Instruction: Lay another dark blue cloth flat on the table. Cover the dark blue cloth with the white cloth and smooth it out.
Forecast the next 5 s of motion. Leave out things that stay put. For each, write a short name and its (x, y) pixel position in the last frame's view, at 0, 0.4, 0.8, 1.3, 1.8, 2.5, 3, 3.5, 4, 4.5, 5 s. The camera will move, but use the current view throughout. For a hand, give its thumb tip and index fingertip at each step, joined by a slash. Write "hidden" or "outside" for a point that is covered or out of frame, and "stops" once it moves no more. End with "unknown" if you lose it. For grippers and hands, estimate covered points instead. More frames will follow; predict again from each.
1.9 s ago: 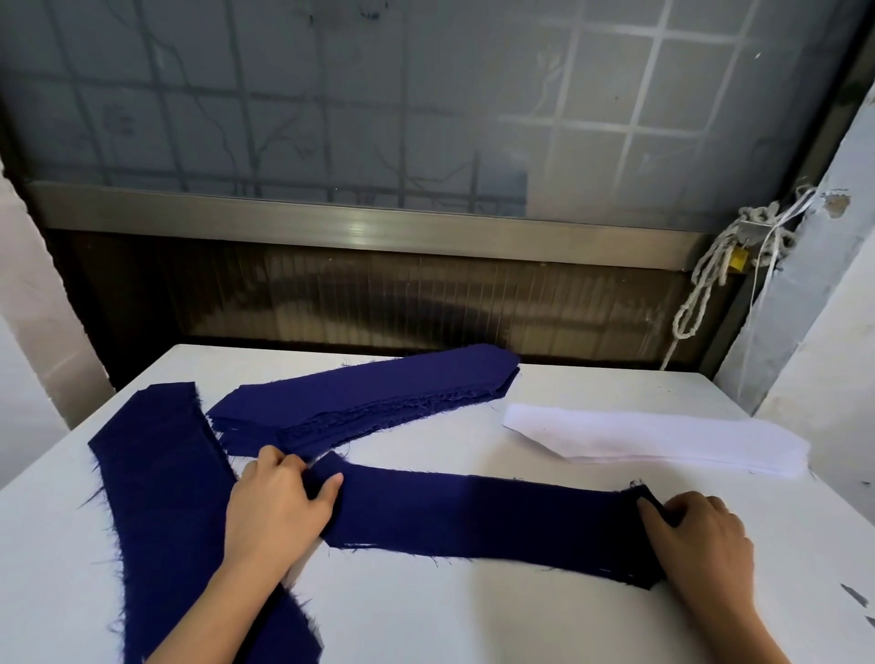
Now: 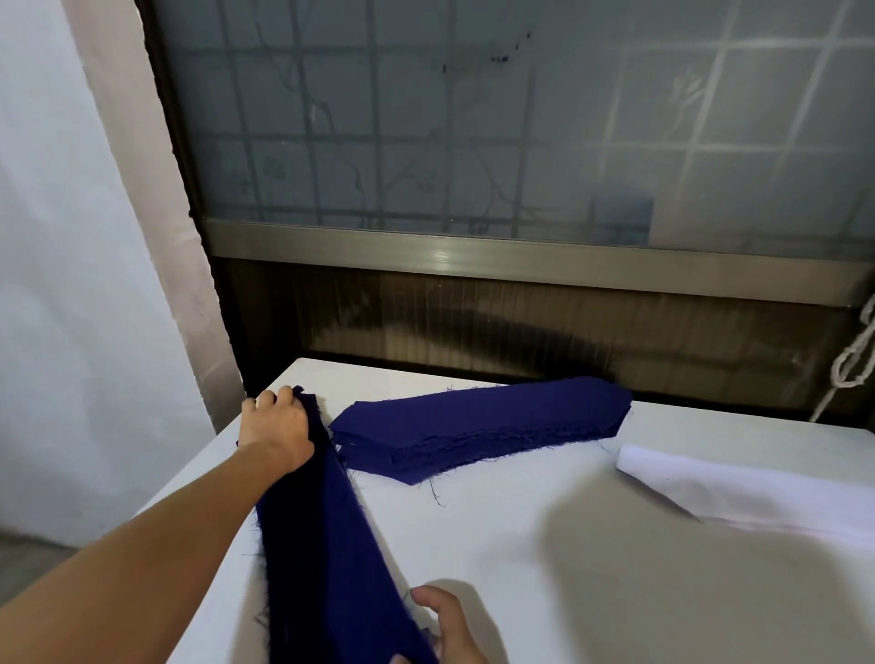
dark blue layered cloth strip: (335, 561) (363, 550) stops
dark blue cloth strip: (485, 411) (485, 411) (490, 410) (489, 410) (518, 428) (578, 471) (580, 511) (598, 539) (594, 549) (611, 560) (618, 562)
white cloth strip: (766, 496) (766, 496) (766, 496) (766, 496) (766, 496) (766, 496) (766, 496) (766, 496) (766, 496) (766, 496) (830, 509)
left hand: (308, 437)/(293, 405) (353, 406)/(347, 396) (377, 420)/(371, 426) (404, 433)/(409, 429) (443, 498)/(468, 470) (452, 492)/(469, 477) (431, 456)/(428, 458) (440, 460)/(428, 455) (435, 475)/(433, 461) (440, 495)/(445, 474) (450, 486)/(458, 479)

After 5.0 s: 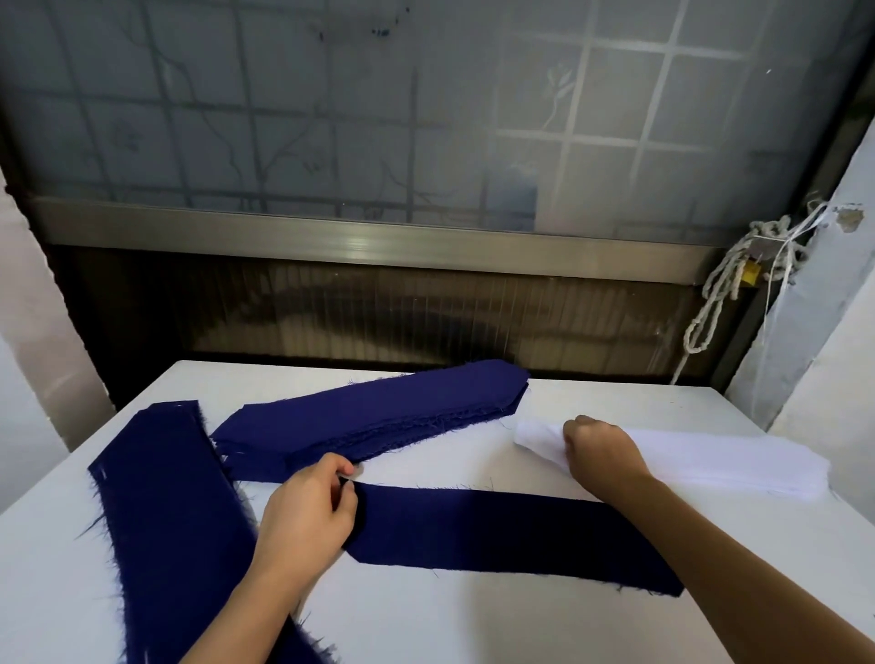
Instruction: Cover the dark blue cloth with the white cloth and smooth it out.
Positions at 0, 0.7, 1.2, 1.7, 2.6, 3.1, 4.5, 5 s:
dark blue cloth strip: (513, 533) (520, 536) (515, 569) stops
white cloth strip: (673, 459) (678, 459) (524, 518) (551, 510) (521, 531) stops
left hand: (349, 483)/(356, 475) (356, 477)/(360, 477) (366, 474)/(343, 523) (364, 475)/(356, 492) (354, 474)/(351, 500) (349, 478)/(352, 500) (344, 480)/(345, 482) (341, 483)/(348, 491)
right hand: (569, 440)/(570, 439) (594, 417)/(592, 426) (404, 492)/(406, 497) (480, 495)/(456, 457) (681, 541)/(680, 497) (691, 545)/(690, 503) (653, 493)/(644, 473) (569, 445)/(569, 442)

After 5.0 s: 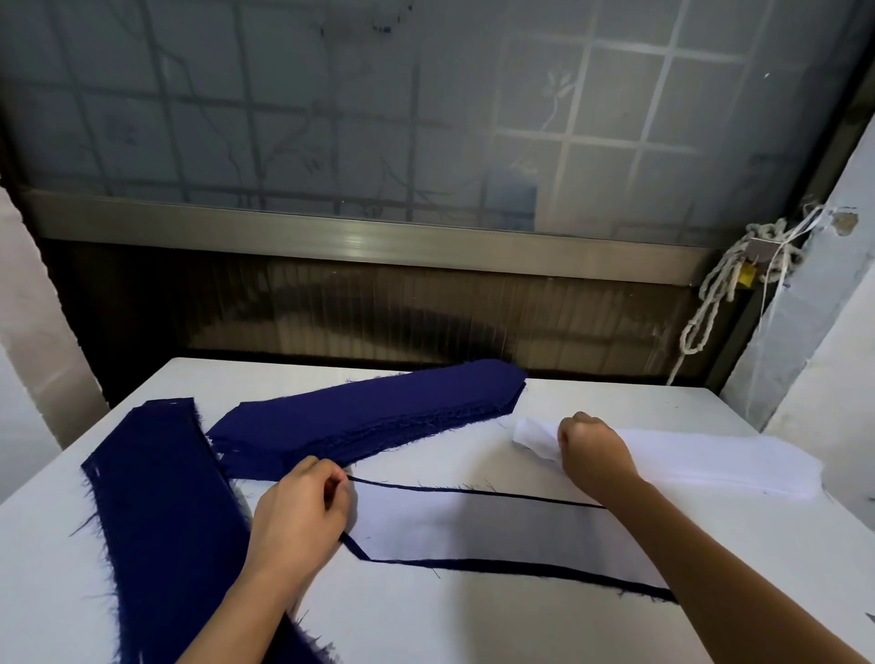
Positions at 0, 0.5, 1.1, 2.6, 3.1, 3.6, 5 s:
white cloth strip: (517, 530) (515, 530) (518, 531) (534, 553) (534, 553) (534, 553) hidden
white cloth strip: (670, 457) (670, 458) (673, 458) (544, 509) (500, 504) (509, 494) (518, 534)
left hand: (339, 481)/(345, 489) (338, 485)/(347, 490) (340, 485)/(348, 493) (375, 492)/(370, 512) (358, 472)/(359, 492) (360, 472)/(359, 492) (355, 481)/(348, 498)
right hand: (566, 444)/(566, 442) (557, 438)/(567, 441) (557, 431)/(563, 436) (388, 495)/(383, 485) (530, 480)/(515, 452) (637, 454)/(642, 464) (690, 528)/(693, 507)

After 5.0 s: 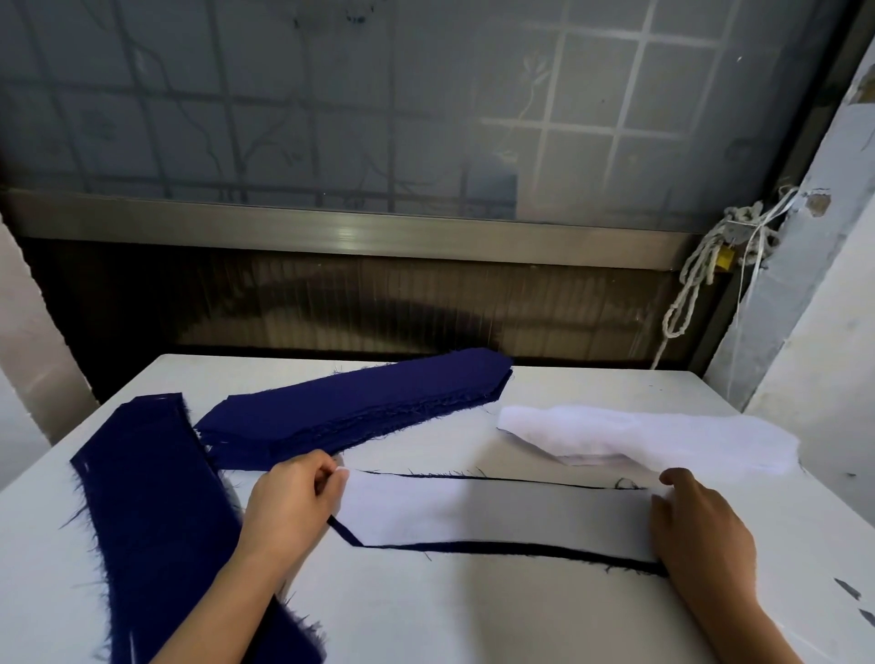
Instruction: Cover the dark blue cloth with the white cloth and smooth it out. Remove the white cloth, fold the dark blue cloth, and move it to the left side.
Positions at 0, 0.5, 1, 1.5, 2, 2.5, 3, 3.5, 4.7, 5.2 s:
dark blue cloth strip: (360, 393) (360, 393) (360, 393) (374, 390) (374, 391) (375, 392) (372, 392) (390, 398) (459, 463) (498, 505)
left hand: (341, 468)/(335, 485) (344, 466)/(337, 481) (291, 444)/(287, 439) (253, 414)/(242, 420) (272, 426)/(280, 435) (280, 416)/(273, 419) (299, 422)/(266, 408) (310, 441)/(320, 426) (284, 427)/(294, 428) (324, 453)/(318, 482)
right hand: (667, 504)/(671, 484) (677, 512)/(675, 494) (686, 538)/(682, 503) (671, 512)/(676, 502) (665, 517)/(673, 508) (656, 499)/(660, 488) (660, 511)/(668, 504) (614, 485)/(618, 476) (637, 476)/(626, 450) (688, 499)/(692, 474)

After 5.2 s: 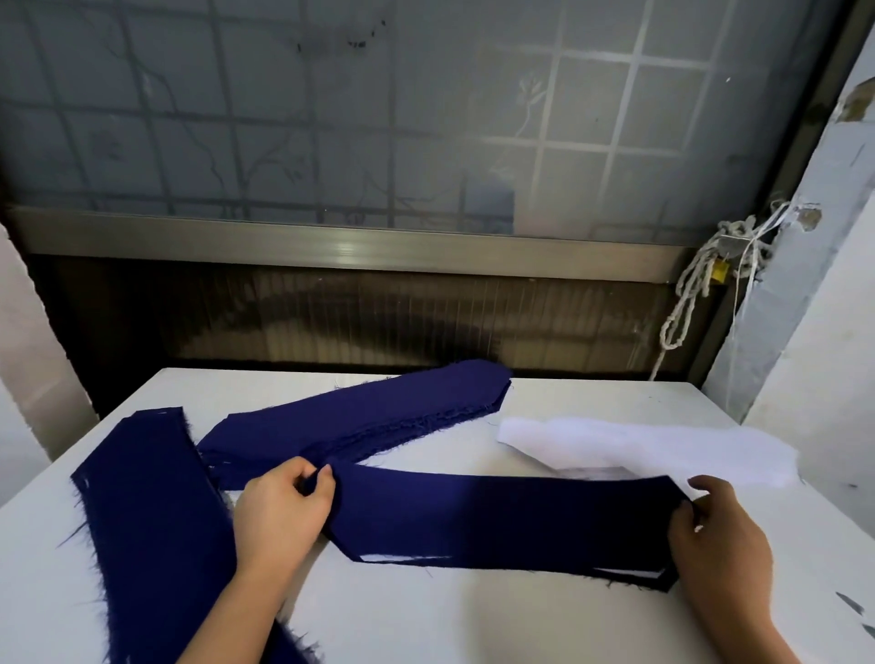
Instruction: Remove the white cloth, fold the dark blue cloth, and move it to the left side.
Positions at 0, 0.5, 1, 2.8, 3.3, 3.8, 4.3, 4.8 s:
dark blue cloth strip: (499, 519) (504, 529) (505, 531) (230, 571) (191, 592) (187, 596) (162, 543) (162, 543)
left hand: (324, 467)/(318, 497) (335, 479)/(326, 498) (337, 481)/(328, 498) (171, 384)/(151, 375) (161, 438)/(144, 419) (181, 442)/(174, 424) (258, 421)/(248, 426) (263, 430)/(253, 433)
right hand: (688, 512)/(692, 486) (692, 523)/(690, 504) (699, 532)/(690, 507) (376, 662)/(364, 651) unknown

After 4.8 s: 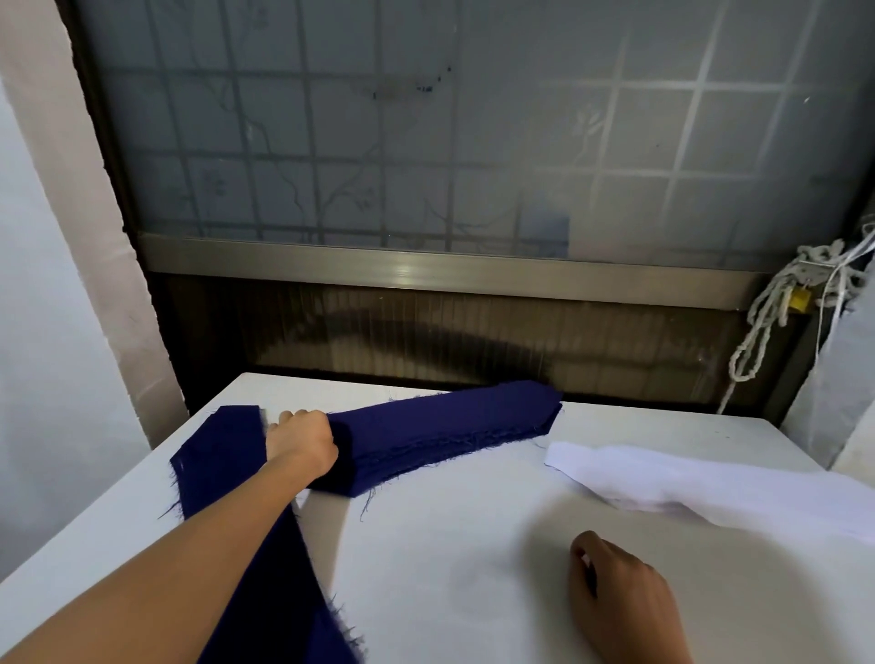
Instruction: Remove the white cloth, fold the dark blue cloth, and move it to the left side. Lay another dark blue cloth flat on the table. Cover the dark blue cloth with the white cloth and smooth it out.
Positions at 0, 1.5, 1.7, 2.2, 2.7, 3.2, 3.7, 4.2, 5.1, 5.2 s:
dark blue cloth strip: (424, 420) (433, 427) (444, 434) (522, 474) (517, 505) (542, 547) (545, 545) (547, 550) (582, 580) (582, 580)
white cloth strip: (714, 486) (714, 486) (714, 486) (714, 486) (714, 486) (714, 486) (714, 486) (705, 482) (548, 525) (547, 521)
left hand: (324, 434)/(316, 436) (397, 480)/(400, 469) (386, 519)/(412, 484) (380, 485)/(396, 470) (353, 453)/(357, 464) (382, 480)/(371, 469) (380, 484)/(382, 476) (396, 494)/(389, 519) (410, 502)/(413, 513) (411, 495)/(417, 501)
right hand: (577, 568)/(580, 571) (577, 563)/(580, 566) (566, 586)/(559, 548) (462, 534)/(445, 493) (699, 566)/(688, 532) (729, 556)/(733, 560) (607, 470)/(600, 462) (629, 462)/(619, 468) (464, 503)/(451, 469) (465, 506)/(450, 467)

